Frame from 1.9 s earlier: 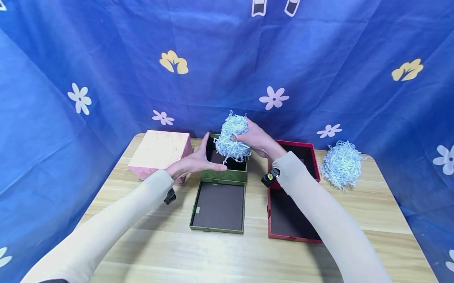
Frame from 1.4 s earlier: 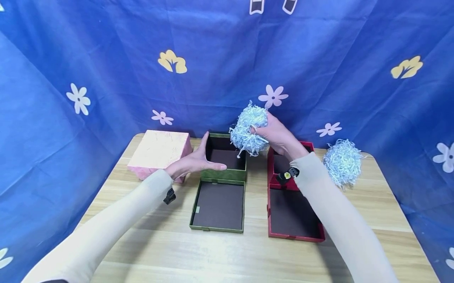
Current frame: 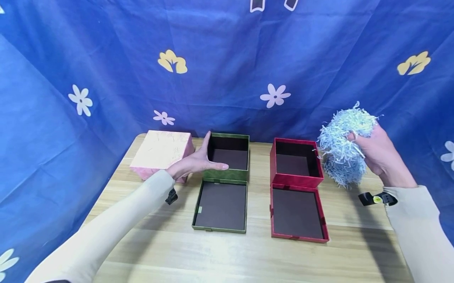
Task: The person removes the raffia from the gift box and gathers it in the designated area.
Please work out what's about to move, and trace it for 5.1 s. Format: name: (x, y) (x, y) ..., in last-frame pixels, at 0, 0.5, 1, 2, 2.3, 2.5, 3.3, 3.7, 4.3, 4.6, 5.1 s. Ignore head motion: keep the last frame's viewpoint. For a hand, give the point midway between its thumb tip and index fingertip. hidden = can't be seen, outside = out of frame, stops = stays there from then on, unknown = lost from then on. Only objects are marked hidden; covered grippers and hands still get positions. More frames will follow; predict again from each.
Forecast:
light blue raffia bunch: (346, 134) (355, 159) (354, 176) (355, 186) stops
left hand: (205, 148) (205, 148) (205, 149) (205, 148) (204, 149) (202, 148) (191, 147) (174, 150) (151, 147) (137, 142) (129, 143)
right hand: (338, 124) (350, 148) (348, 165) (355, 176) (358, 180) (359, 181) (324, 169) (286, 163) (219, 158) (192, 154) (169, 151)

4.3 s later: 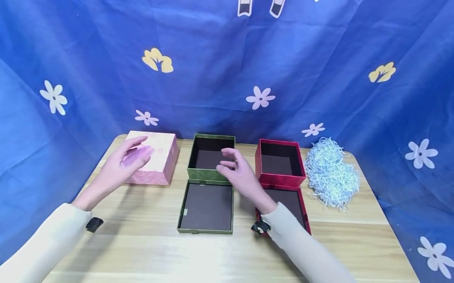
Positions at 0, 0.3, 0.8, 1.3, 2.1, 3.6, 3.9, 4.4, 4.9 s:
pink gift box lid: (152, 151) (152, 151) (143, 152) (144, 152) (143, 151) (132, 147) (131, 150) (120, 154) (114, 190)
left hand: (135, 147) (119, 142) (111, 144) stops
right hand: (206, 158) (179, 154) (154, 152) (151, 149) (152, 149) (148, 152) (148, 156) (146, 167) (139, 189)

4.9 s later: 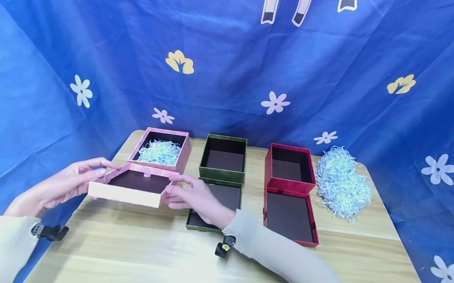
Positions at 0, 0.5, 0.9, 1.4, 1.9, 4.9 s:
pink gift box lid: (133, 185) (138, 197) (142, 199) stops
left hand: (97, 172) (100, 192) (100, 197) (99, 199) (97, 185) (135, 144)
right hand: (154, 185) (153, 200) (149, 202) (151, 204) (154, 194) unknown

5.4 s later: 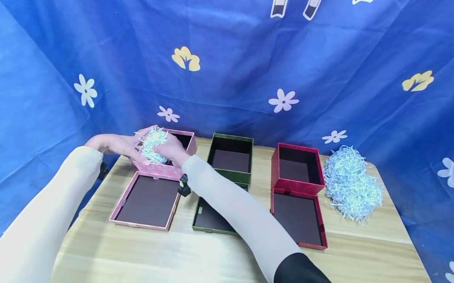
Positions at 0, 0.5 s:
light blue raffia bunch: (154, 145) (168, 140)
right hand: (144, 143) (157, 132)

